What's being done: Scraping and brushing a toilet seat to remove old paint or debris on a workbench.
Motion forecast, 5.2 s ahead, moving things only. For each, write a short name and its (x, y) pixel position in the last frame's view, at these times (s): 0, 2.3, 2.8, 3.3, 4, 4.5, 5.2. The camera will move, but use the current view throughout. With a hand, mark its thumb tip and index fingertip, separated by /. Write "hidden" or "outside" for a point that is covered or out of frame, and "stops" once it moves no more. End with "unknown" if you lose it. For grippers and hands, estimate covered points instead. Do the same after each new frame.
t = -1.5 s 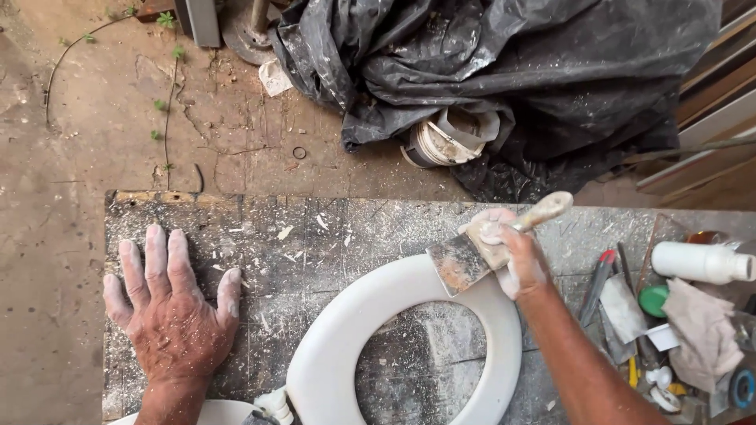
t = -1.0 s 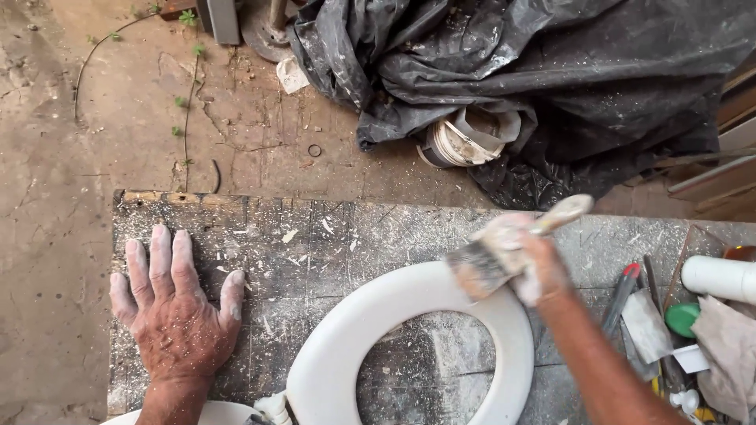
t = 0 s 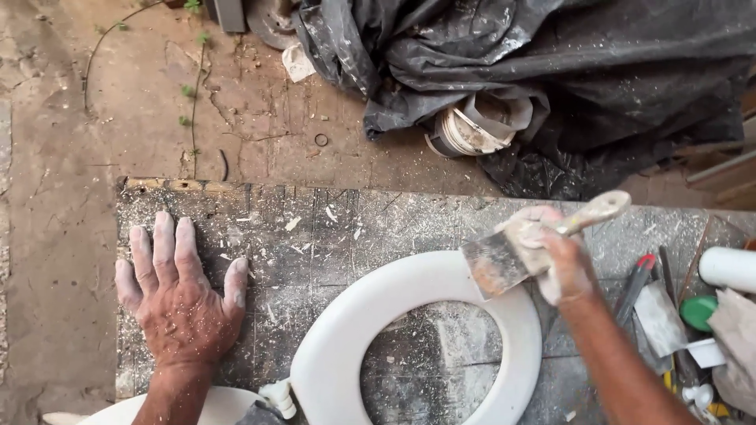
wide metal scraper with a pale handle: (535, 243) (471, 222) (427, 239) (426, 243) (401, 262) (441, 253) (490, 240)
right hand: (515, 235)/(496, 225) (443, 219)/(434, 213) (406, 229)/(396, 226) (407, 242)/(395, 235) (391, 260)/(392, 250) (427, 240)/(435, 228) (464, 241)/(454, 218)

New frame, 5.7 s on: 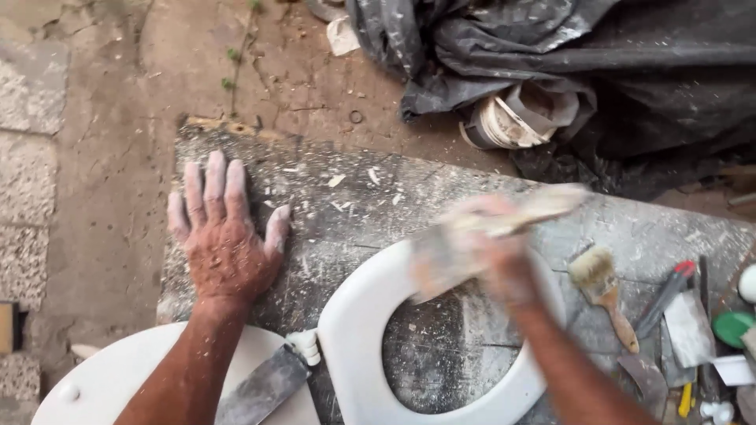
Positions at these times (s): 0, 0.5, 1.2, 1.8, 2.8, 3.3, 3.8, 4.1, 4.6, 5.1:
wide metal scraper with a pale handle: (487, 238) (447, 243) (483, 253) (538, 239) (454, 254) (381, 269) (499, 260) (697, 364) outside outside
left hand: (287, 205)/(239, 159) (284, 206)/(234, 159) (284, 209)/(235, 161) (285, 208)/(237, 161) (284, 207)/(235, 159) (280, 207)/(231, 161) (286, 210)/(241, 164) (294, 219)/(250, 170) (510, 343)/(497, 260) (433, 330)/(418, 263)
right hand: (472, 236)/(456, 215) (444, 246)/(425, 222) (473, 253)/(467, 221) (511, 241)/(500, 209) (457, 248)/(446, 237) (374, 276)/(367, 252) (524, 272)/(549, 236) (681, 350)/(688, 324) outside (653, 423)/(651, 383)

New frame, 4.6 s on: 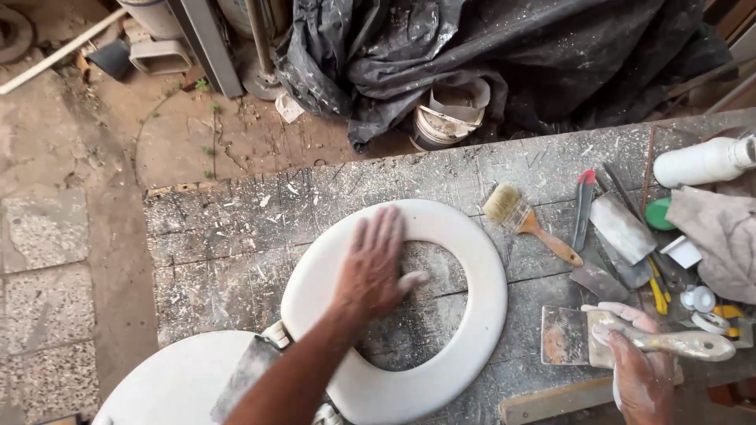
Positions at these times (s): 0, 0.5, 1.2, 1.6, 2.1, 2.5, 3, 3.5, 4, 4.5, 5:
wide metal scraper with a pale handle: (624, 340) (577, 304) (483, 218) (478, 205) (474, 221) (451, 223) (477, 218) (438, 224) (480, 210) (404, 221) (443, 201)
left hand: (431, 274)/(400, 214) (367, 285)/(332, 233) (346, 286)/(296, 247) (347, 286)/(296, 247) (348, 288)/(297, 250) (350, 291)/(297, 249) (354, 307)/(299, 247) (352, 319)/(299, 247) stops
right hand: (607, 331)/(603, 306) (561, 296)/(558, 268) (468, 212)/(468, 191) (459, 199)/(467, 177) (459, 218)/(471, 193) (431, 221)/(441, 195) (445, 216)/(454, 193) (422, 218)/(427, 192) (456, 208)/(468, 186) (388, 224)/(391, 192) (410, 204)/(413, 179)

